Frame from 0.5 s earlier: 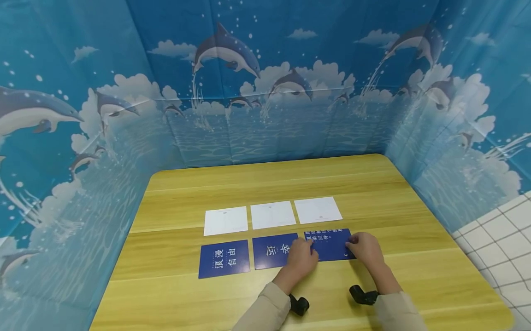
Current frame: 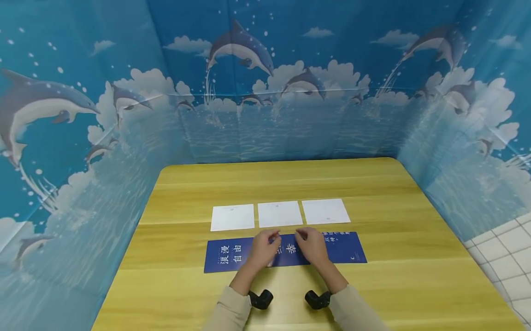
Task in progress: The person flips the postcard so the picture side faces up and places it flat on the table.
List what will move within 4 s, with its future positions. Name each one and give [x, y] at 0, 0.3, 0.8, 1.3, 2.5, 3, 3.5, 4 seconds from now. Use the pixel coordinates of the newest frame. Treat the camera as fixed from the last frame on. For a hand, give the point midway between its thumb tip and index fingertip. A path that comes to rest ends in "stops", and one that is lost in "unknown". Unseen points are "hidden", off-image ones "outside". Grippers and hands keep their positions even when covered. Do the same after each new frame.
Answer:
left hand: [289, 233] [252, 217] [219, 205] [218, 214] [216, 216] [219, 217] [222, 212] [217, 214]
right hand: [304, 232] [279, 218] [261, 204] [259, 210] [261, 209] [260, 210] [259, 208] [257, 206]

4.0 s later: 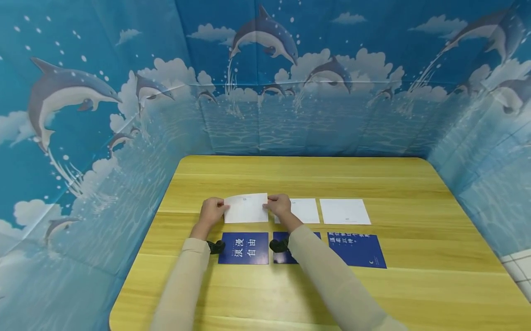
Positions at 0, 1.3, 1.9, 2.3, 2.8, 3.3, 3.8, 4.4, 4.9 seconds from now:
white postcard with lines of red text: [246, 208] [244, 215] [245, 224] [244, 230] [244, 233] [244, 232] [243, 221] [248, 209] [247, 211]
left hand: [233, 208] [230, 219] [231, 228] [232, 233] [231, 234] [234, 235] [231, 224] [236, 213] [235, 215]
right hand: [274, 202] [273, 211] [273, 225] [274, 232] [274, 231] [272, 233] [273, 221] [275, 213] [274, 218]

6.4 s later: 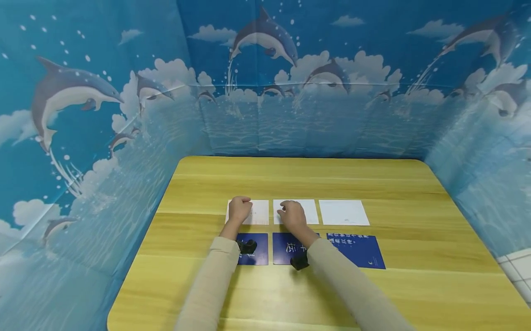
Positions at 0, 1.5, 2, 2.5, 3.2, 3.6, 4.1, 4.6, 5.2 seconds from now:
left hand: [259, 200] [280, 215] [279, 213] [279, 212] [281, 213] [282, 212] [283, 209] [280, 212] [284, 209]
right hand: [287, 207] [325, 216] [325, 211] [325, 211] [324, 212] [324, 212] [327, 217] [326, 210] [326, 208]

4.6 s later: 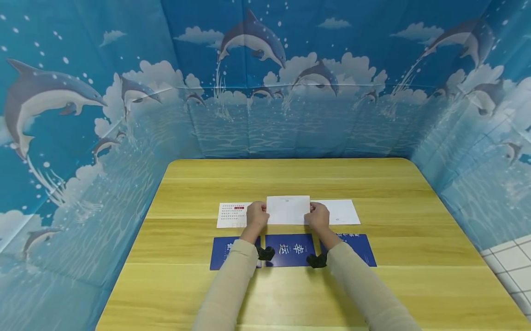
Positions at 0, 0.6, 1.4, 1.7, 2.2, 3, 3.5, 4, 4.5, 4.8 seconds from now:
red postcard with large white characters and white back: [288, 210] [288, 209] [288, 212] [288, 213] [289, 218] [288, 225] stops
left hand: [271, 214] [276, 211] [275, 212] [274, 214] [274, 220] [276, 227] stops
right hand: [317, 210] [317, 208] [318, 209] [318, 211] [318, 218] [320, 227] stops

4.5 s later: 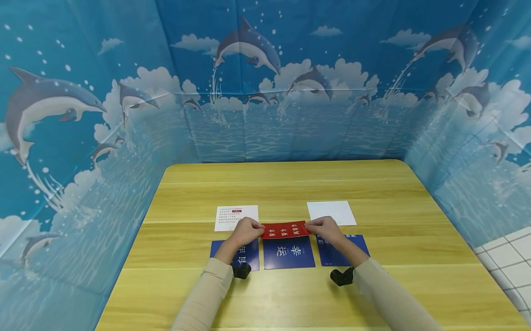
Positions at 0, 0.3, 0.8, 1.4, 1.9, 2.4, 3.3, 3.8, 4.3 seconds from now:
red postcard with large white characters and white back: [285, 230] [285, 230] [284, 219] stops
left hand: [273, 230] [274, 229] [276, 220] [276, 216] [275, 221] [272, 223] [306, 206] [317, 214] [319, 216]
right hand: [314, 226] [313, 227] [311, 220] [308, 215] [308, 218] [308, 217] [330, 211] [360, 212] [361, 214]

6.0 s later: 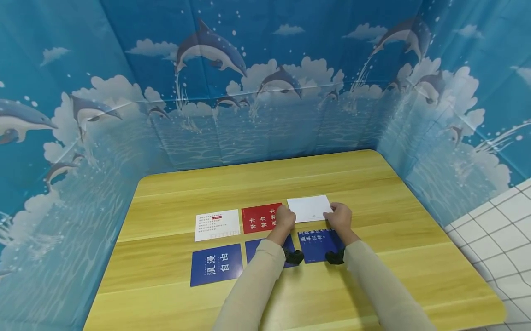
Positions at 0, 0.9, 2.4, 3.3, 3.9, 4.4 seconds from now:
orange-red postcard with white back: [310, 209] [312, 208] [318, 210] [319, 217] [319, 220] [320, 221]
left hand: [299, 213] [300, 214] [305, 213] [309, 223] stops
right hand: [336, 210] [336, 210] [346, 206] [348, 212] stops

